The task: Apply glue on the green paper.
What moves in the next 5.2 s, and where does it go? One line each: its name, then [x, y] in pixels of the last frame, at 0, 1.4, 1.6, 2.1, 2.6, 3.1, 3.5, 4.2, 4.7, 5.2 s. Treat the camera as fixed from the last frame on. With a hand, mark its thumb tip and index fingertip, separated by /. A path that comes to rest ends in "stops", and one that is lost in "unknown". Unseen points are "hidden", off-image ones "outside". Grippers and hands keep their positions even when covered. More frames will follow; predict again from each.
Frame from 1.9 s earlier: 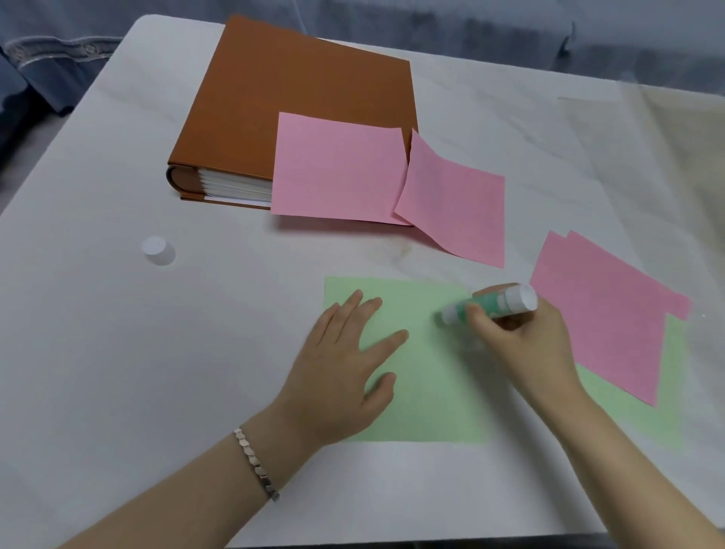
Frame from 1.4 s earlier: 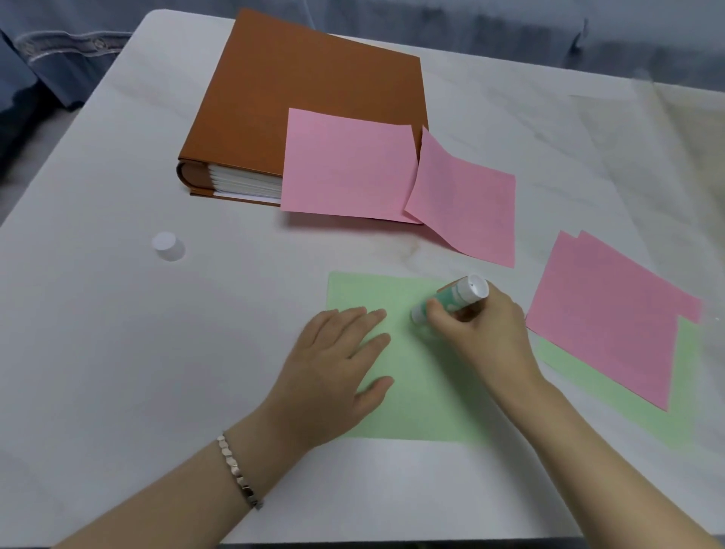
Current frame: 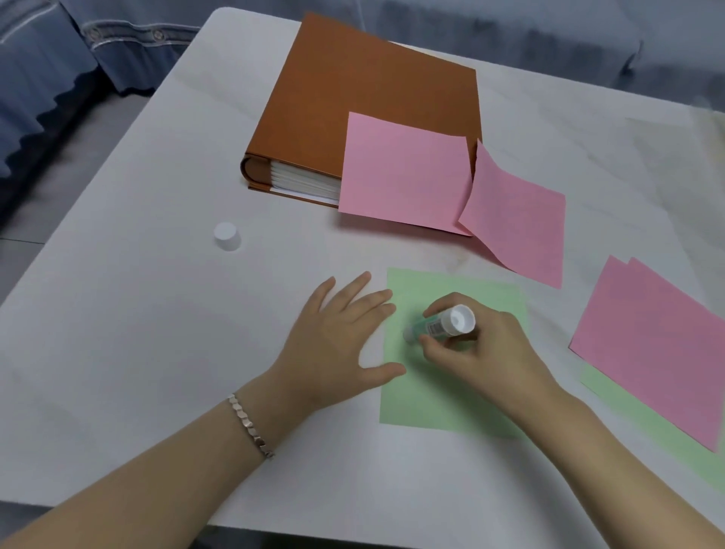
green and white glue stick: [439, 325] [418, 309] [419, 318] [441, 330] [445, 305] [447, 328] [462, 331] [458, 338] [470, 308] [469, 359]
left hand: [404, 360]/[389, 307] [400, 375]/[387, 298] [400, 376]/[387, 299] [401, 384]/[388, 302] [420, 371]/[389, 312] [420, 380]/[391, 305] [418, 385]/[389, 305] stops
right hand: [420, 339]/[425, 328] [405, 322]/[399, 314] [405, 330]/[397, 321] [422, 349]/[416, 334] [420, 305]/[423, 305] [421, 324]/[425, 330] [439, 325]/[439, 336] [432, 337]/[433, 342] [447, 304]/[447, 304] [437, 363]/[440, 366]

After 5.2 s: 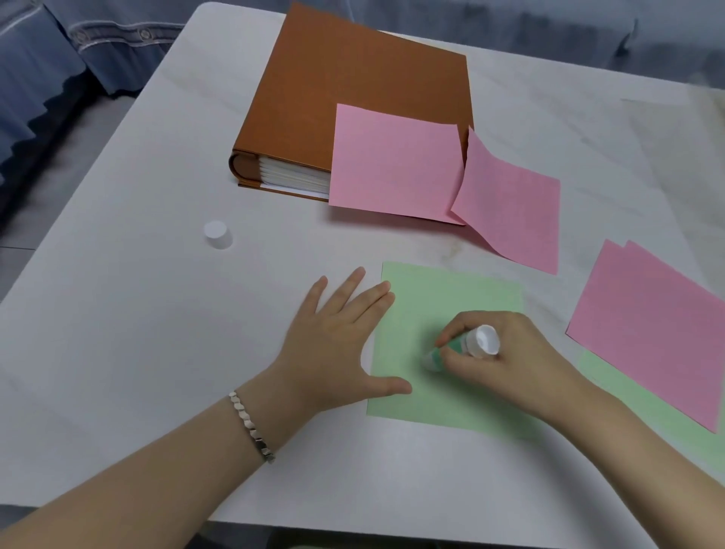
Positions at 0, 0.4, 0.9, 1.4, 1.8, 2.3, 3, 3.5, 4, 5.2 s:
green and white glue stick: [463, 348] [500, 331] [470, 308] [447, 308] [458, 315] [456, 326] [475, 305] [506, 341] [501, 326] [509, 325]
green square paper: [450, 345] [437, 335] [433, 335] [432, 336] [432, 336] [431, 336] [433, 336] [426, 341] [414, 329] [414, 322]
left hand: [414, 379]/[384, 302] [396, 371]/[383, 280] [427, 365]/[387, 307] [426, 367]/[387, 298] [429, 373]/[388, 296] [428, 370]/[388, 296] [429, 371]/[388, 298] [421, 381]/[400, 277] [411, 350]/[396, 325] [395, 376]/[430, 366]
right hand: [432, 353]/[435, 356] [475, 330]/[474, 330] [450, 306]/[448, 305] [421, 306]/[420, 307] [432, 314]/[433, 317] [427, 330]/[430, 331] [448, 302]/[450, 304] [485, 344]/[475, 335] [476, 330]/[479, 319] [478, 322]/[483, 319]

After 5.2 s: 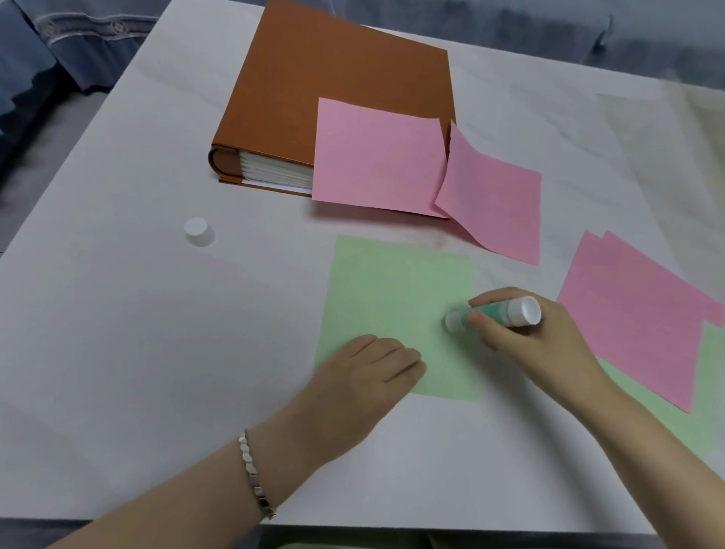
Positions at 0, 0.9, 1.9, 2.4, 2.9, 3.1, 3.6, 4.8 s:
green and white glue stick: [493, 316] [495, 285] [500, 312] [492, 306] [507, 337] [503, 320] [526, 310] [519, 317]
green square paper: [400, 316] [402, 317] [402, 316] [400, 316] [400, 316] [400, 315] [377, 316] [409, 365]
left hand: [382, 369]/[417, 359] [396, 375]/[417, 377] [393, 377]/[433, 378] [394, 379]/[432, 379] [391, 379]/[432, 377] [391, 380]/[433, 378] [402, 387]/[424, 369] [339, 327]/[343, 304]
right hand: [463, 314]/[468, 310] [471, 284]/[473, 280] [472, 314]/[474, 309] [464, 306]/[467, 301] [477, 337]/[479, 336] [476, 321]/[477, 319] [493, 307]/[495, 287] [502, 323]/[489, 292]

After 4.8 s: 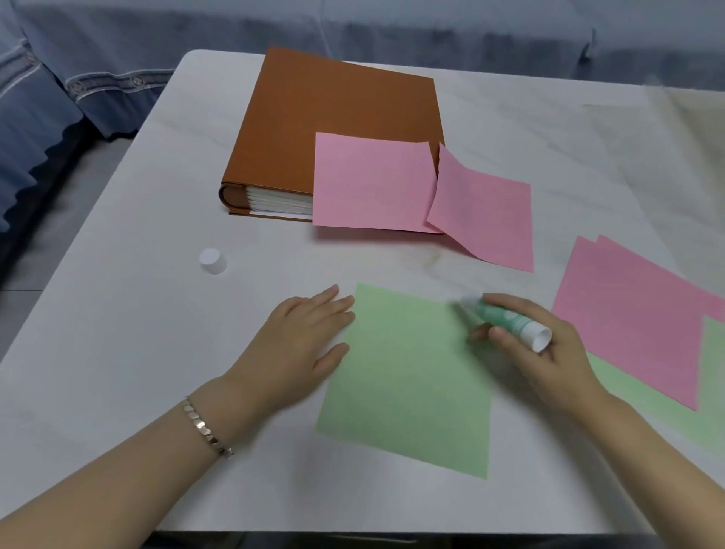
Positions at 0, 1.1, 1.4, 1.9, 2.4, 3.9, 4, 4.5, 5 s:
green and white glue stick: [507, 321] [488, 282] [518, 283] [475, 297] [483, 309] [516, 331] [540, 327] [471, 296] [471, 304]
green square paper: [412, 375] [412, 367] [410, 368] [410, 366] [410, 366] [412, 366] [407, 357] [395, 334] [395, 336]
left hand: [343, 341]/[348, 320] [334, 334]/[340, 317] [335, 334]/[341, 318] [337, 334]/[341, 316] [337, 334]/[341, 317] [339, 333]/[341, 317] [335, 328]/[336, 312] [331, 303]/[339, 288] [403, 287]/[436, 267]
right hand: [491, 328]/[479, 300] [469, 280]/[473, 288] [496, 279]/[491, 287] [453, 295]/[454, 303] [461, 305]/[461, 315] [489, 330]/[486, 339] [519, 322]/[515, 338] [451, 291]/[455, 302] [450, 305]/[458, 315]

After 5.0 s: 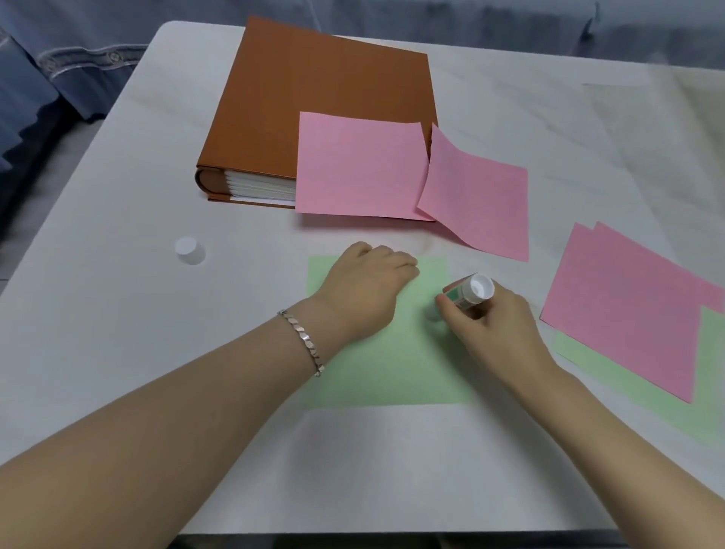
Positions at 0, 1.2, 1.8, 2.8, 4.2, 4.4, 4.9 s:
green and white glue stick: [462, 295] [480, 342] [480, 309] [477, 390] [470, 338] [469, 338] [459, 332]
green square paper: [383, 328] [380, 327] [376, 326] [374, 324] [375, 350] stops
left hand: [391, 278]/[427, 255] [411, 282]/[422, 261] [423, 330]/[421, 261] [423, 331]/[422, 258] [308, 284]/[306, 276] [299, 332]/[314, 329] [293, 330]/[311, 335]
right hand: [440, 296]/[449, 306] [452, 345]/[458, 353] [457, 310]/[458, 315] [458, 398]/[453, 391] [441, 340]/[444, 323] [441, 340]/[444, 323] [431, 335]/[433, 317]

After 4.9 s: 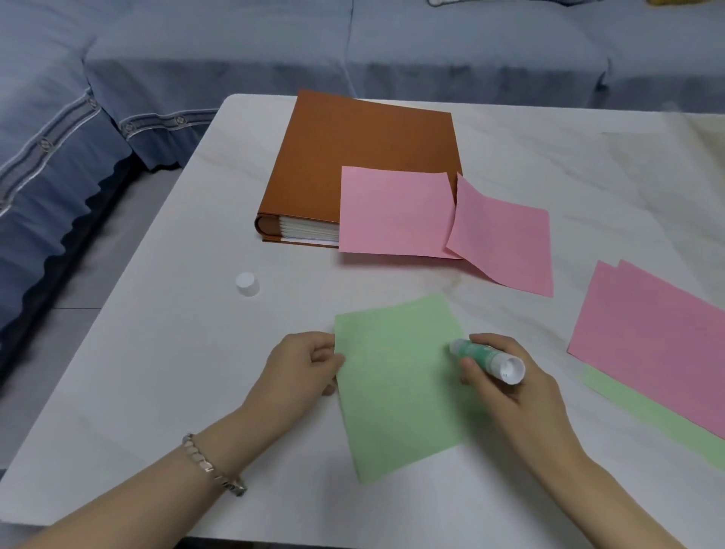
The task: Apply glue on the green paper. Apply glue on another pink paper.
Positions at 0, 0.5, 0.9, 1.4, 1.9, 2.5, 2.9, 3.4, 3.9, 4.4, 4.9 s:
green and white glue stick: [488, 360] [484, 294] [488, 306] [526, 314] [546, 316] [530, 337] [452, 328] [423, 327] [430, 305] [429, 315] [407, 315]
green square paper: [408, 380] [318, 192] stops
pink square paper: [397, 213] [397, 213] [397, 213] [414, 235] [414, 335] [464, 403] [466, 396] [460, 391] stops
left hand: [335, 356]/[351, 361] [235, 193]/[241, 203] [352, 241]/[348, 224] [363, 251]/[371, 251] [398, 381]/[393, 361] [408, 397]/[407, 363] [417, 395]/[406, 361] [416, 390]/[394, 373] stops
right hand: [462, 363]/[463, 346] [451, 297]/[455, 274] [456, 312]/[460, 284] [489, 315]/[498, 288] [509, 320]/[515, 299] [507, 334]/[505, 324] [427, 332]/[427, 330] [406, 338]/[404, 336] [408, 309]/[409, 305] [404, 324]/[406, 323] [389, 321]/[389, 320]

